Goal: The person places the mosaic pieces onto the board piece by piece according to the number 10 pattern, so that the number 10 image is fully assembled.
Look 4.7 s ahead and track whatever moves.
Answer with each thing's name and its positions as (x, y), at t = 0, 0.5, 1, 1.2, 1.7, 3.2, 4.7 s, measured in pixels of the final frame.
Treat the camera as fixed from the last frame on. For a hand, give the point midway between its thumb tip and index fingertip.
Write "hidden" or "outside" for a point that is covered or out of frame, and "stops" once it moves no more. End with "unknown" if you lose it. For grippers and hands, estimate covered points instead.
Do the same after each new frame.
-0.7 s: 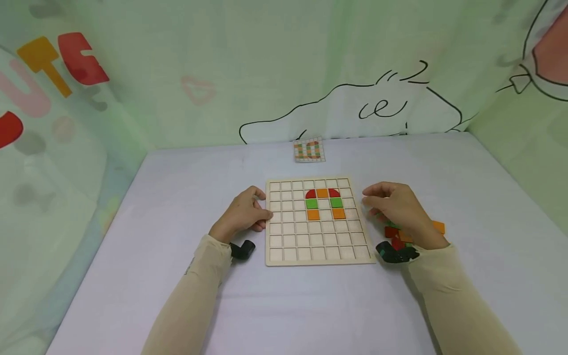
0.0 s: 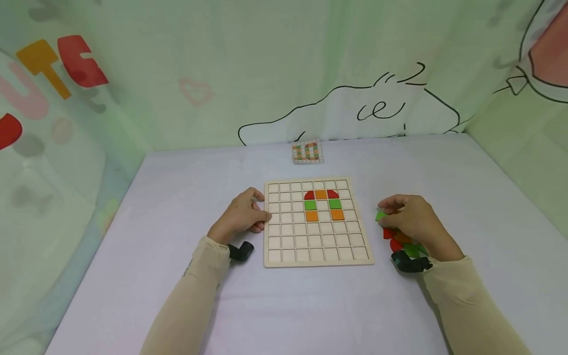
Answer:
green square tile: (380, 216) (382, 217) (382, 212) (376, 209) (352, 216) (340, 227) (340, 227)
right hand: (390, 214) (390, 217) (390, 215) (384, 210) (367, 212) (356, 221) (427, 225)

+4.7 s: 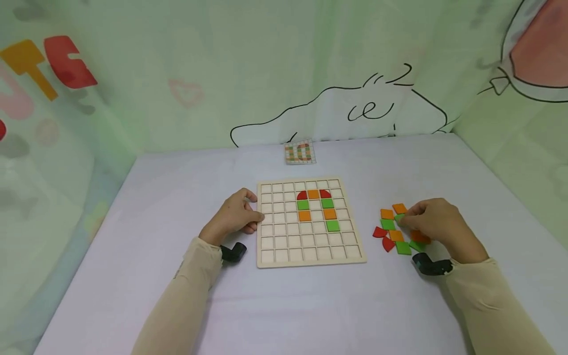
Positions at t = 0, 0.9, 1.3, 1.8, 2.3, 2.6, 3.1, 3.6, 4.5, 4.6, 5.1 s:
green square tile: (399, 218) (389, 212) (366, 210) (337, 212) (318, 218) (312, 221) (308, 225) stops
right hand: (417, 222) (402, 206) (379, 204) (351, 207) (333, 212) (326, 215) (321, 219) (321, 220) (400, 193) (405, 195) (410, 210)

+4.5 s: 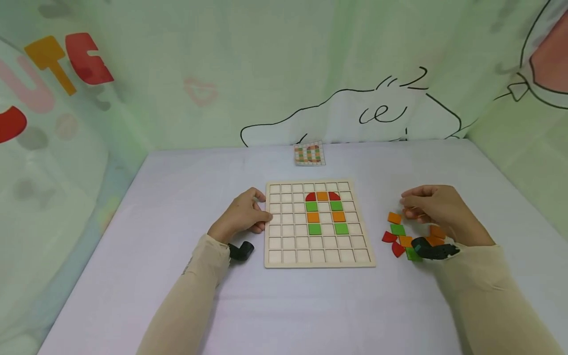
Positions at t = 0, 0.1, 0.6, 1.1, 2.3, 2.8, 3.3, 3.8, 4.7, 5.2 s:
orange square tile: (409, 213) (409, 213) (408, 213) (405, 219) (408, 221) (410, 216) (387, 217) (360, 228) (335, 238) (331, 240)
right hand: (411, 198) (416, 200) (421, 216) (421, 223) (422, 225) (419, 212) (399, 212) (375, 222) (351, 233) (348, 236)

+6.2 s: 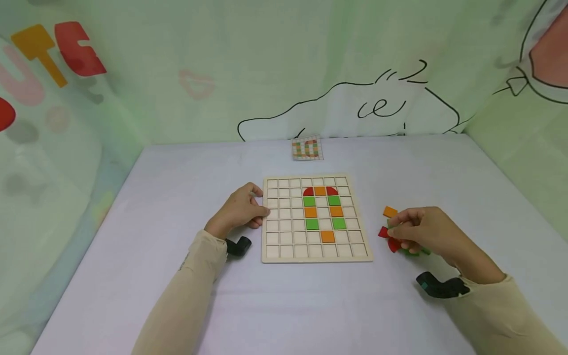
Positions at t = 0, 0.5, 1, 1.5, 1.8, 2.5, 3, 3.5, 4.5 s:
red quarter-circle tile: (393, 245) (391, 243) (394, 248) (392, 249) (388, 249) (361, 236) (350, 234) (345, 234) (341, 236)
right hand: (400, 229) (401, 248) (408, 250) (406, 253) (400, 250) (375, 233) (364, 227) (360, 229) (358, 229)

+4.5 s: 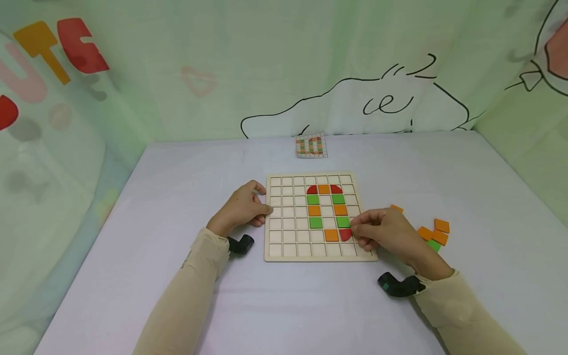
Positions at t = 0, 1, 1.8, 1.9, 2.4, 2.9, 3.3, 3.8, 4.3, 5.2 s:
red quarter-circle tile: hidden (387, 231) (384, 230) (385, 231) (383, 233) (381, 232) (372, 228) (352, 229) (328, 229) (318, 235)
right hand: (362, 228) (400, 232) (396, 232) (397, 233) (398, 238) (397, 235) (386, 227) (366, 226) (342, 226) (333, 230)

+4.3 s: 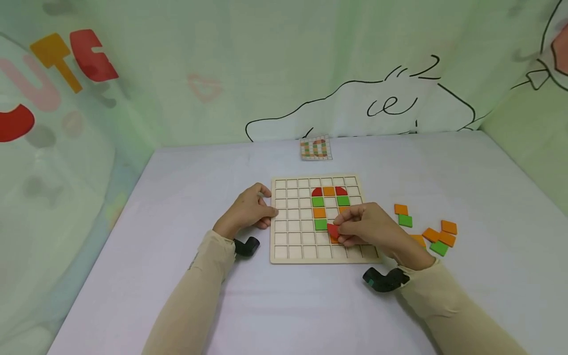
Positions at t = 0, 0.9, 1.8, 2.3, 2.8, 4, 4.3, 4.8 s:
red quarter-circle tile: (334, 231) (323, 237) stops
orange square tile: (401, 209) (401, 209) (400, 209) (399, 209) (396, 209) (395, 207) (394, 205) (383, 198)
right hand: (347, 228) (338, 232) (399, 201) (411, 210) (409, 212) (408, 211) (407, 205) (397, 193)

